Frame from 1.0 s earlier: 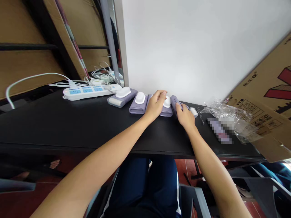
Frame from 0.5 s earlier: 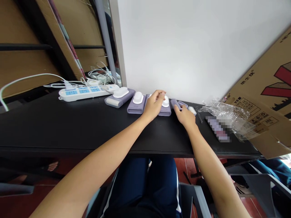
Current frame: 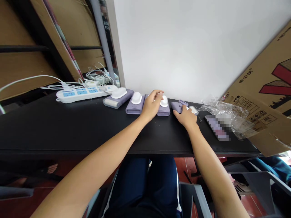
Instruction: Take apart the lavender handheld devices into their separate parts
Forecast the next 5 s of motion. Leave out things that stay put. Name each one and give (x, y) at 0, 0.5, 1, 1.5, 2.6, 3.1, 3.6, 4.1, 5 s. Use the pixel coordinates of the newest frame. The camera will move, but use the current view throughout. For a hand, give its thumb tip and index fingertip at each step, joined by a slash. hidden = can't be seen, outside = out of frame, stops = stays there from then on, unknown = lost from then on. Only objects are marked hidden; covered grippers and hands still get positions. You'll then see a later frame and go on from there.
lavender case shell: (176, 108) (173, 107) (182, 112) stops
lavender case with white brush: (164, 106) (164, 106) (161, 104) (163, 90) (168, 102) (168, 103) (164, 97) (163, 96) (167, 103)
clear roller cover: hidden hidden hidden (157, 78) (174, 92) (185, 86) (180, 102) (181, 103) hidden
small white lint roller: hidden hidden hidden hidden (173, 94) (173, 94) (166, 87) (167, 88) (172, 93)
left hand: (161, 93)/(164, 93) (147, 89)/(150, 87) (150, 92)/(153, 90) (155, 87)/(157, 89) (174, 107)/(170, 93) (174, 108)/(171, 94) (169, 102)/(162, 87) (168, 102)/(161, 85) (173, 108)/(171, 96)
right hand: (174, 110)/(182, 107) (172, 105)/(177, 102) (158, 109)/(167, 97) (159, 97)/(171, 85) (169, 92)/(169, 84) (191, 86)/(185, 81) (176, 103)/(180, 99) (175, 103)/(183, 103) (174, 92)/(169, 88)

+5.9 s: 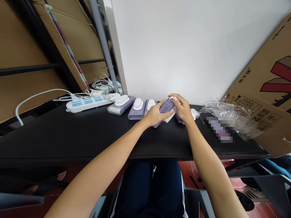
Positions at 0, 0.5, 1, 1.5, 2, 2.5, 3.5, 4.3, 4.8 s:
lavender case with white brush: (166, 109) (167, 111) (164, 107) (153, 101) (152, 101) (153, 102) (151, 101) stops
small white lint roller: (171, 99) (177, 98) (194, 97) (191, 97) (205, 105) (199, 119) (200, 124) (198, 124) (197, 124)
left hand: (173, 112)/(172, 104) (174, 114)/(173, 104) (171, 109)/(165, 94) (158, 94)/(149, 87) (156, 94)/(146, 88) (156, 94)/(147, 89) (144, 85)/(149, 90) (143, 85)/(146, 89) unknown
right hand: (173, 97)/(167, 98) (184, 92)/(172, 98) (204, 92)/(191, 93) (192, 92)/(191, 95) (205, 100)/(207, 104) (197, 115)/(200, 117) (213, 100)/(207, 103) (195, 123)/(200, 122) (194, 122)/(199, 122)

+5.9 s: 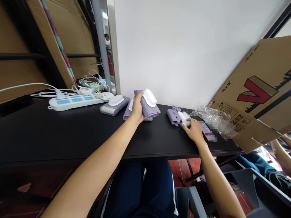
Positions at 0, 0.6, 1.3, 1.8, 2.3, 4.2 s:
lavender case with white brush: (148, 104) (146, 103) (142, 102) (143, 103) (143, 103) hidden
lavender end cap: (154, 114) (147, 107) (148, 117) (147, 117) (147, 117) (141, 117)
right hand: (184, 124)/(187, 122) (154, 103)/(151, 108) (147, 113)/(145, 115) (147, 112)/(145, 115) (147, 112)/(146, 115) (143, 114)/(144, 118)

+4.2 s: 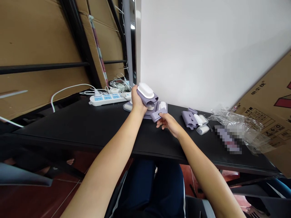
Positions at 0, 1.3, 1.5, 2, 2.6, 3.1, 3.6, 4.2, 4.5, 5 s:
lavender case with white brush: hidden (146, 96) (153, 99) (162, 104) (166, 106) (167, 108) (169, 112) (169, 114) (169, 117) (177, 126)
lavender end cap: (157, 116) (173, 117) hidden hidden hidden hidden (183, 121) stops
small flat purple tool: hidden hidden hidden hidden hidden hidden (180, 105) (198, 107) (197, 107) (190, 103)
small clear tool cap: hidden hidden hidden hidden hidden hidden hidden (190, 107) (188, 108) (185, 101)
right hand: (159, 113)/(159, 117) (168, 111)/(171, 111) (158, 114)/(162, 119) (168, 109)/(168, 121) (159, 119)/(167, 99) (164, 113)/(172, 99) (184, 103)/(181, 103) (201, 108)/(200, 105) (201, 108)/(200, 106) (192, 105)/(193, 105)

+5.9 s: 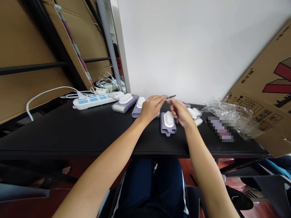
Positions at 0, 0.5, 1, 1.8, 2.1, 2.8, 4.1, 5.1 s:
lavender case with white brush: (168, 122) (168, 122) (168, 122) (168, 122) (168, 122) (168, 122) (169, 101) (164, 96)
small flat purple tool: (170, 97) (168, 99) (163, 99) (170, 101) (172, 104) hidden hidden hidden
small clear tool cap: (174, 98) (171, 99) (180, 99) (190, 102) hidden hidden hidden hidden
left hand: (164, 99)/(168, 97) (164, 102)/(167, 101) (161, 100)/(162, 101) (165, 104)/(165, 104) (169, 107)/(169, 105) (167, 107)/(170, 106) (163, 95)/(163, 93) (158, 89)/(161, 88)
right hand: (171, 97)/(168, 103) (168, 104)/(167, 102) (179, 102)/(179, 97) (188, 103)/(188, 99) (179, 106)/(179, 106) (183, 104)/(182, 105) (174, 101)/(176, 98) (169, 104)/(172, 94)

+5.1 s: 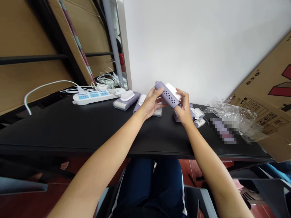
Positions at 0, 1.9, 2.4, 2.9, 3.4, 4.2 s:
lavender case with white brush: (168, 94) (172, 102) (163, 101) stops
left hand: (162, 87)/(164, 86) (174, 110)/(170, 86) (165, 93)/(162, 83) (166, 94)/(165, 86) (167, 94)/(166, 89) (167, 93)/(167, 90)
right hand: (173, 103)/(175, 93) (177, 94)/(170, 97) (164, 106)/(163, 103) stops

